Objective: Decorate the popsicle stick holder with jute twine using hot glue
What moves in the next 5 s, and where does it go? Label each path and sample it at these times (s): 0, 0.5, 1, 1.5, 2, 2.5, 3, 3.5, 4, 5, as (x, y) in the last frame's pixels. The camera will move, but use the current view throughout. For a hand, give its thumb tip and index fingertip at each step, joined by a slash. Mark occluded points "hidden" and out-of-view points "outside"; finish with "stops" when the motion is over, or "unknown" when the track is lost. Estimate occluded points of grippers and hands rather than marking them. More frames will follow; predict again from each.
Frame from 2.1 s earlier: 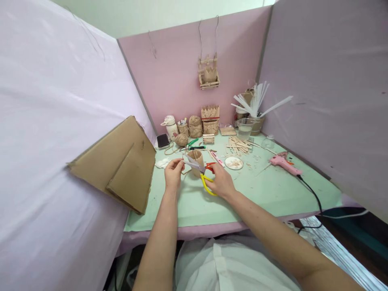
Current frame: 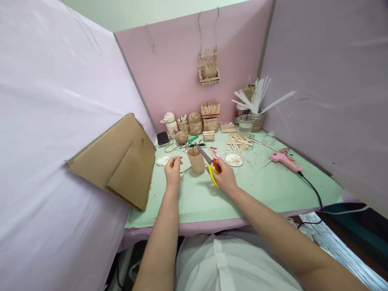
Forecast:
scissors with red and yellow handles: (210, 163) (211, 163) (211, 163) (211, 163) (205, 170) (204, 172) (204, 173) (208, 168) (213, 163) (220, 167)
piece of jute twine: (184, 171) (185, 168) (190, 167) (189, 168) (180, 172) (186, 173) (187, 173) (187, 173) (186, 174) (204, 173)
left hand: (181, 159)/(182, 158) (180, 171)/(180, 169) (189, 167)/(191, 167) (187, 167)/(188, 169) (182, 158)/(180, 158) (187, 161)/(183, 158) (189, 163)/(185, 159) (187, 161)/(184, 158) (185, 158)/(184, 158) (204, 174)/(205, 174)
right hand: (208, 167)/(213, 168) (208, 167)/(214, 168) (208, 167)/(215, 169) (209, 167)/(215, 169) (202, 175)/(207, 170) (201, 178)/(206, 174) (201, 178)/(207, 176) (204, 173)/(212, 173) (220, 168)/(219, 165) (206, 172)/(207, 175)

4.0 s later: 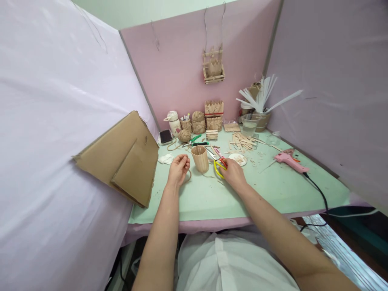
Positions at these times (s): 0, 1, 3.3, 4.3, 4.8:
pink hot glue gun: (290, 162) (290, 162) (271, 163) (262, 172) (259, 173)
piece of jute twine: (189, 172) (207, 172) hidden hidden hidden
left hand: (188, 156)/(187, 157) (207, 173)/(208, 172) (205, 163)/(198, 154) (207, 172)/(203, 157) (208, 176)/(203, 157)
right hand: (222, 167)/(222, 164) (208, 170)/(210, 173) (272, 164)/(270, 168) (256, 172)/(252, 175) (254, 173)/(250, 176)

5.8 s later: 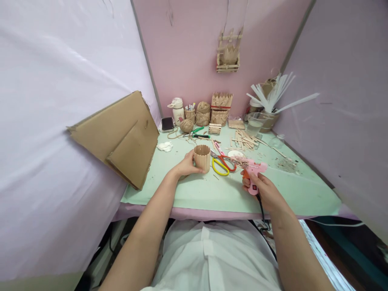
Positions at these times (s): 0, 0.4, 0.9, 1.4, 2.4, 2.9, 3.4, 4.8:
pink hot glue gun: (253, 171) (254, 171) (254, 171) (252, 171) (230, 176) (227, 175) (224, 176) (223, 175)
piece of jute twine: hidden hidden hidden (178, 162) (198, 165) (195, 161) hidden hidden
left hand: (205, 172)/(203, 151) (205, 169)/(202, 152) (202, 167)/(201, 150) (180, 149)/(181, 148) (193, 166)/(197, 166) (193, 161)/(194, 162) (204, 169)/(203, 148) (208, 170)/(202, 156)
right hand: (248, 172)/(247, 176) (248, 172)/(247, 177) (250, 172)/(246, 175) (247, 172)/(244, 175) (225, 178)/(224, 185) (219, 179)/(218, 182) (213, 179)/(216, 175) (213, 177)/(215, 173)

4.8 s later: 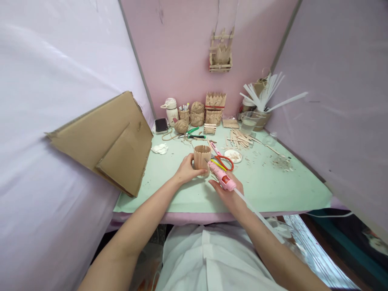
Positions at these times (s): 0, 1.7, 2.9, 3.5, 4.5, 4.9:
pink hot glue gun: (222, 176) (233, 172) (219, 175) (219, 176) (261, 167) (264, 169)
piece of jute twine: hidden hidden hidden hidden (180, 195) (202, 173)
left hand: (206, 172)/(199, 157) (206, 169)/(197, 157) (206, 169)/(197, 158) (206, 169)/(197, 158) (184, 169)/(187, 166) (199, 174)/(202, 176)
right hand: (212, 179)/(214, 174) (219, 177)/(221, 171) (208, 179)/(211, 172) (209, 180)/(214, 175) (254, 168)/(261, 163) (206, 173)/(206, 171)

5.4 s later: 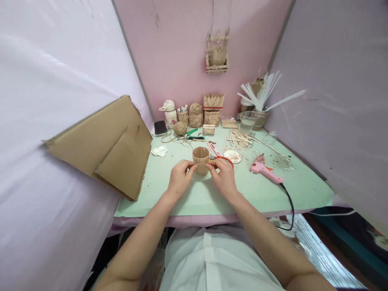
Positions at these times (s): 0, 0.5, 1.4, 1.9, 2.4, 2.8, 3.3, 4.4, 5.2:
round popsicle stick holder: (201, 160) (201, 161) (201, 161) (201, 161) (201, 160) (201, 161) (201, 162) (203, 168) (207, 169)
left hand: (195, 166)/(196, 167) (196, 164)/(194, 166) (194, 164)/(192, 167) (194, 163)/(192, 167) (196, 167)/(191, 157) (198, 165)/(193, 150) (197, 164)/(195, 152) (198, 160)/(196, 155) (198, 160)/(194, 162)
right hand: (208, 165)/(207, 168) (208, 162)/(207, 164) (207, 163)/(207, 165) (206, 163)/(207, 165) (205, 166)/(212, 162) (207, 163)/(211, 161) (207, 163)/(211, 159) (207, 159)/(212, 156) (211, 158)/(214, 155)

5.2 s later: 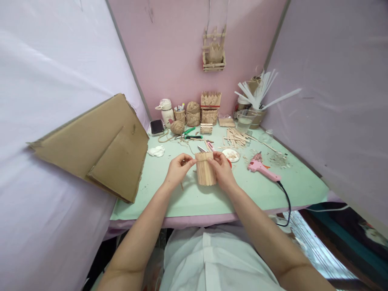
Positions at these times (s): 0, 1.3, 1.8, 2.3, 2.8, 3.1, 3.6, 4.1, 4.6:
round popsicle stick holder: (206, 169) (205, 172) (205, 172) (204, 172) (192, 168) (201, 172) (199, 167) (199, 164) (199, 168)
piece of jute twine: (195, 161) (192, 163) (193, 163) (199, 162) (191, 154) (199, 160) (198, 162) (195, 154) (196, 161)
left hand: (196, 160)/(192, 161) (194, 161)/(191, 163) (195, 160)/(193, 162) (193, 160)/(198, 167) (183, 151)/(199, 159) (190, 157)/(198, 165) (194, 160)/(195, 159) (188, 153)/(197, 159) (196, 164)/(201, 159)
right hand: (209, 157)/(212, 155) (209, 158)/(210, 156) (210, 159)/(209, 156) (210, 159)/(208, 156) (213, 157)/(207, 156) (209, 161)/(207, 157) (205, 164)/(208, 156) (200, 171)/(206, 156) (200, 176)/(205, 156)

